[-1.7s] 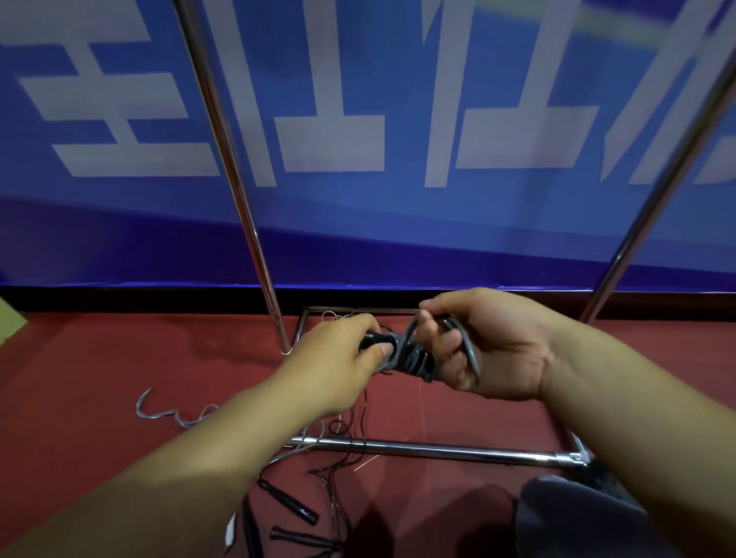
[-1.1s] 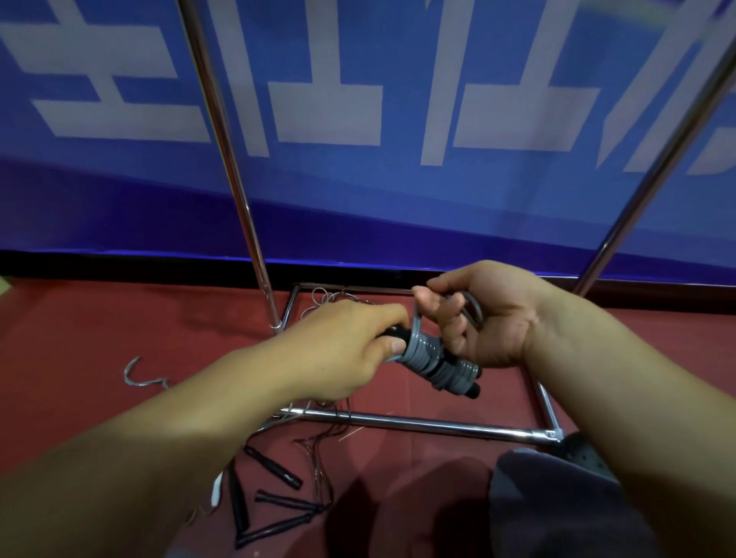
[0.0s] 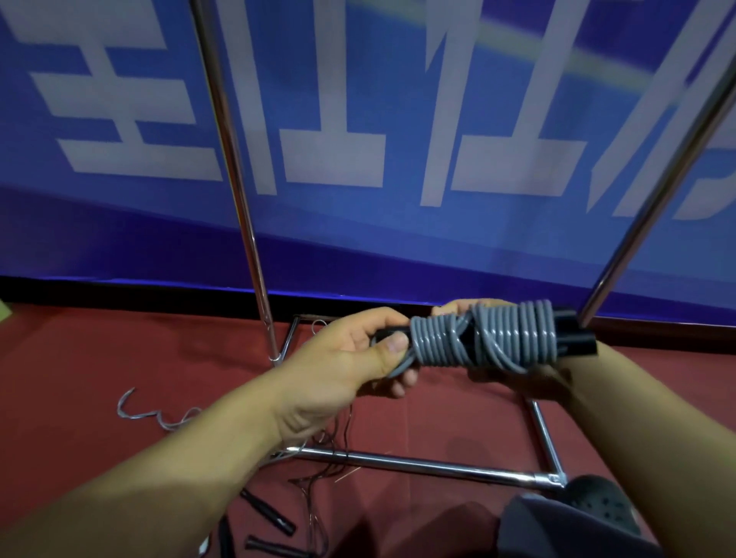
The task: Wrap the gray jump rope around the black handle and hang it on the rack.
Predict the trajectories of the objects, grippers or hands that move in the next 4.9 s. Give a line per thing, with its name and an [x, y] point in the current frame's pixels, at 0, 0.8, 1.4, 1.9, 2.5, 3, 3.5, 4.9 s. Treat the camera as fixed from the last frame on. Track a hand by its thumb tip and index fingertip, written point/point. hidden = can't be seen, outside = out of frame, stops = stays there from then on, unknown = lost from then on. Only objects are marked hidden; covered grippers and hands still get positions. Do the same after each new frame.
gray jump rope with black handles: [481, 338] [415, 295] [392, 335] [396, 361] [406, 389] [394, 344] [349, 358] [375, 303]
left hand: [412, 341]/[425, 343] [364, 297]/[379, 312] [367, 319]/[363, 340] [385, 340]/[372, 352] [366, 305]/[382, 337] [342, 292]/[387, 306] [352, 277]/[373, 313] [371, 300]/[376, 316]
right hand: [435, 333]/[434, 337] [394, 364]/[403, 384] [390, 359]/[414, 380] [389, 343]/[403, 348] [392, 324]/[389, 338] [398, 289]/[397, 303] [369, 297]/[366, 317] [397, 298]/[389, 292]

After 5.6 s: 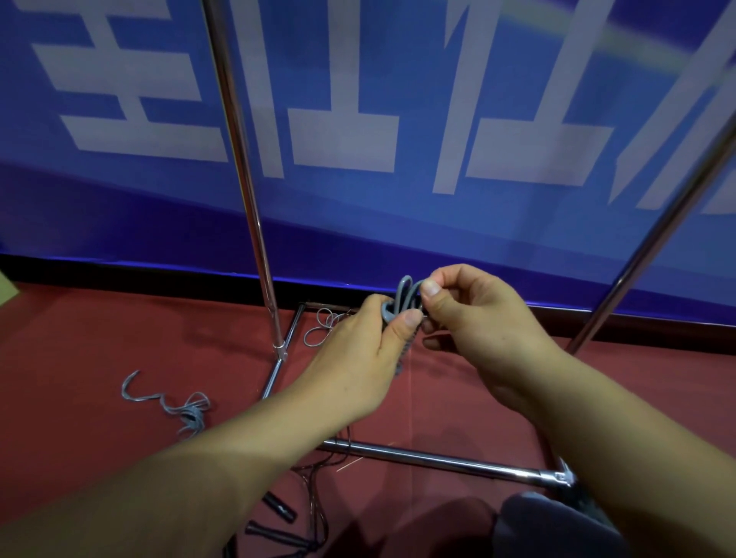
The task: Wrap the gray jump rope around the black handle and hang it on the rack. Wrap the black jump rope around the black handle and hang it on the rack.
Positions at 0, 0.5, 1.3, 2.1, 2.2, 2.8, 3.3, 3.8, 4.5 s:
gray jump rope with black handles: [403, 304] [393, 314] [421, 304] outside outside outside outside outside outside
left hand: [413, 306]/[402, 321] [398, 289]/[370, 338] [433, 264]/[386, 322] unknown
right hand: [419, 284]/[418, 291] [414, 271]/[415, 298] [443, 232]/[451, 257] outside outside unknown

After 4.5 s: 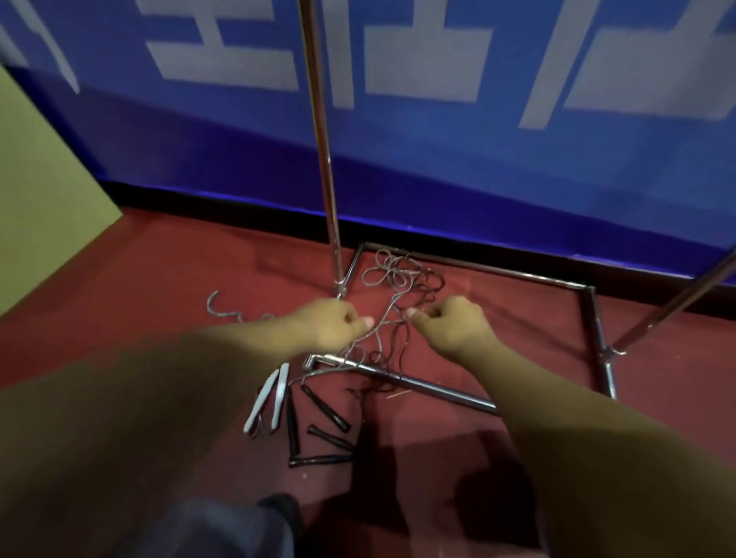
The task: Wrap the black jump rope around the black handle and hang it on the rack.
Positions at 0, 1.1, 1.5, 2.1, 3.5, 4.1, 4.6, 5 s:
black jump rope with black handles: [343, 446] [345, 450] [364, 392] outside [671, 236] [588, 202] [538, 207] [475, 188]
left hand: [374, 321]/[357, 334] [344, 457]/[345, 435] [368, 406]/[363, 405] [617, 266]/[599, 280] [559, 178]/[565, 232] [548, 182]/[552, 208] [528, 209]/[538, 211] [478, 186]/[496, 179]
right hand: [410, 310]/[439, 337] [382, 419]/[381, 447] [401, 399]/[397, 421] [682, 205]/[615, 205] [582, 220]/[553, 235] [554, 238]/[509, 279] [565, 238]/[526, 326] [569, 251]/[558, 348]

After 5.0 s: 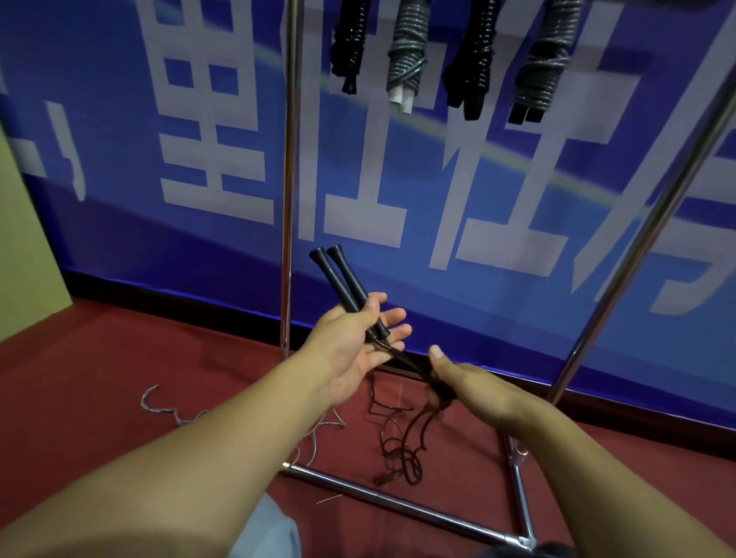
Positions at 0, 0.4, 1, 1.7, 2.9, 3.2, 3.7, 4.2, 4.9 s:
black jump rope with black handles: [354, 297] [318, 294] [295, 292] [365, 329] [399, 379] [399, 376] [397, 376] [414, 389] [381, 314]
left hand: [377, 300]/[389, 297] [342, 288]/[354, 285] [322, 292]/[325, 293] [377, 347]/[388, 338] [422, 356]/[428, 384] [417, 372]/[429, 383] [410, 382]/[418, 382] [423, 409]/[424, 425] [385, 320]/[391, 341]
right hand: [429, 341]/[429, 407] [429, 348]/[458, 372] [450, 332]/[477, 363] [462, 312]/[463, 340] [432, 321]/[429, 346] [439, 314]/[439, 340] [462, 327]/[454, 334] [458, 317]/[451, 323] [430, 353]/[422, 350]

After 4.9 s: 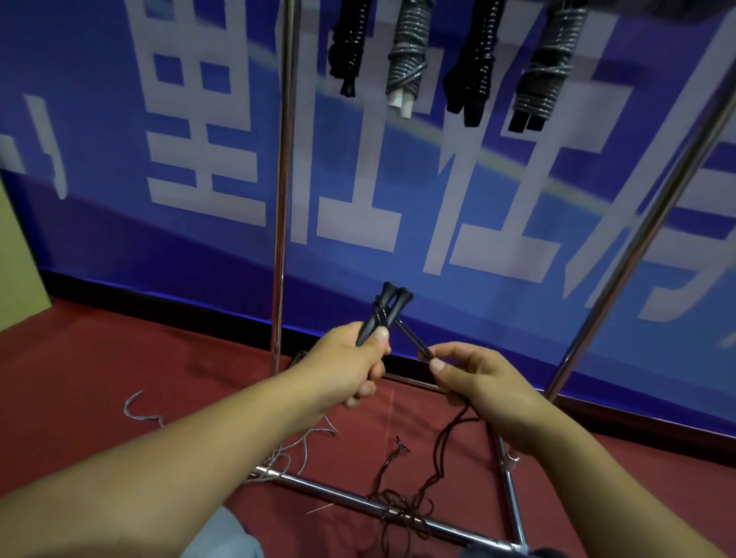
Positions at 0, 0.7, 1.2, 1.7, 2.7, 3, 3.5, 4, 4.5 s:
black jump rope with black handles: [379, 322] [368, 318] [364, 324] [354, 326] [392, 394] [408, 415] [435, 416] [459, 381] [403, 313]
left hand: [384, 328]/[389, 350] [372, 321]/[385, 328] [367, 325]/[376, 332] [356, 334]/[352, 348] [383, 405]/[375, 407] [401, 423]/[392, 423] [420, 424]/[403, 414] [450, 402]/[441, 381] [407, 327]/[388, 345]
right hand: [429, 362]/[421, 359] [434, 358]/[431, 385] [424, 363]/[425, 391] [424, 355]/[424, 381] [419, 362]/[422, 370] [422, 354]/[430, 361] [427, 359]/[441, 370] [439, 387]/[432, 387] [435, 331]/[423, 364]

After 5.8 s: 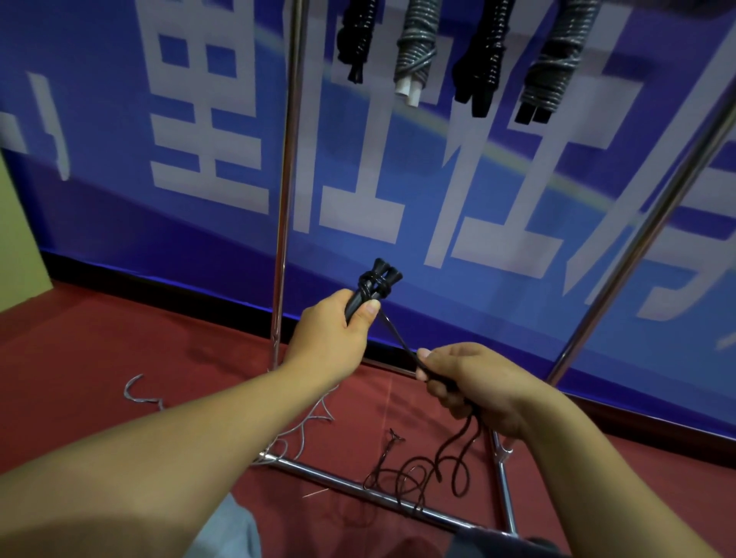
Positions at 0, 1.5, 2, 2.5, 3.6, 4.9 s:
black jump rope with black handles: [369, 290] [367, 327] [389, 358] [412, 395] [436, 336] [371, 282]
left hand: [372, 298]/[358, 323] [367, 333]/[352, 342] [385, 369]/[370, 371] [407, 409]/[410, 391] [434, 358]/[430, 344] [370, 292]/[374, 304]
right hand: [416, 350]/[418, 378] [409, 358]/[426, 383] [421, 341]/[429, 349] [422, 340]/[434, 348] [415, 353]/[418, 364] [435, 321]/[431, 344]

